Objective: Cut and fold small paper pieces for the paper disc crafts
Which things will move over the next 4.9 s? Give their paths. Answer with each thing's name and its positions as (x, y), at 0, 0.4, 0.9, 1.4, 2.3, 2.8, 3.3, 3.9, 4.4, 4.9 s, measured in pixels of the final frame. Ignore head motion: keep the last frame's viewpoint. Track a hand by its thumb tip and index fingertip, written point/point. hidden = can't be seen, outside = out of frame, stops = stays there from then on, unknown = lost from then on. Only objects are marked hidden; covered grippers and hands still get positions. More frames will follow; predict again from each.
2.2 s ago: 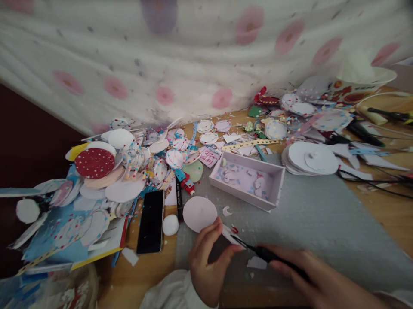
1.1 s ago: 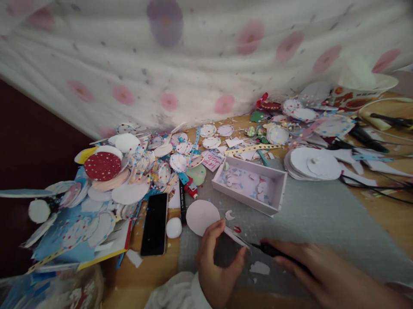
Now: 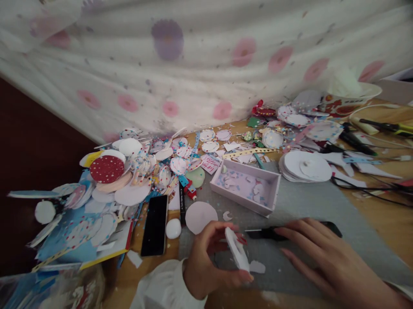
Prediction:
black craft knife: (294, 232) (298, 224) stops
white patterned paper disc: (237, 251) (257, 272) (153, 203) (139, 191) (116, 172) stops
light green paper disc: hidden hidden hidden hidden hidden hidden hidden (210, 120) (186, 129) (206, 138)
lavender paper cutout: hidden hidden hidden hidden hidden (284, 111) (291, 97) (236, 106) (257, 128) hidden
left hand: (254, 287)/(236, 230) outside/(261, 246) (161, 207)/(151, 189) unknown
right hand: (285, 251)/(274, 236) (263, 266)/(255, 274) (280, 195)/(287, 205) (287, 148)/(284, 148) (210, 134)/(206, 125) (279, 118)/(280, 114) (288, 82)/(293, 76) (240, 93)/(238, 98) (256, 120)/(255, 113) (230, 145)/(226, 119)

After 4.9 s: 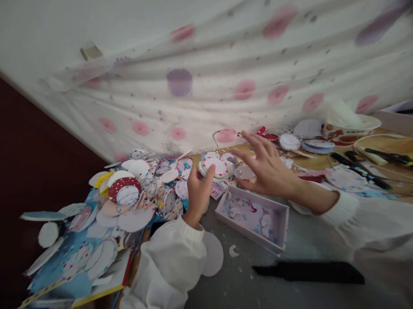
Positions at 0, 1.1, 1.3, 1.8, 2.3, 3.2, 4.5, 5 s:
light green paper disc: (213, 167) (164, 196) (147, 184) stops
pink paper disc: hidden (308, 228) (294, 233) (269, 262) (271, 279) outside hidden (240, 285)
left hand: (214, 166)/(210, 170) (164, 202)/(157, 194) (154, 189)/(137, 179) (273, 269)/(262, 270) (238, 264)/(252, 273) outside/(275, 302) unknown
right hand: (237, 175)/(232, 151) (317, 231)/(305, 230) (306, 236)/(303, 238) (287, 284)/(278, 289) (284, 269)/(291, 295) (284, 306)/(270, 292) unknown

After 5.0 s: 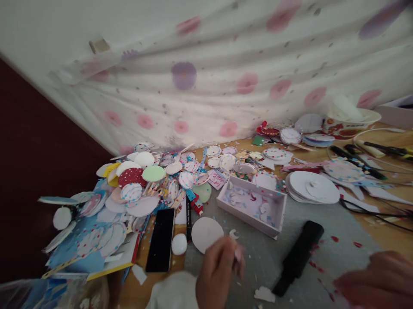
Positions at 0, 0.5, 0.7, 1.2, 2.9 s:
pink paper disc: (238, 255) (285, 265) (173, 193) hidden hidden
left hand: (230, 238)/(239, 266) (288, 280)/(265, 222) (169, 194)/(163, 181) (148, 162)/(147, 151) (222, 178)/(221, 180)

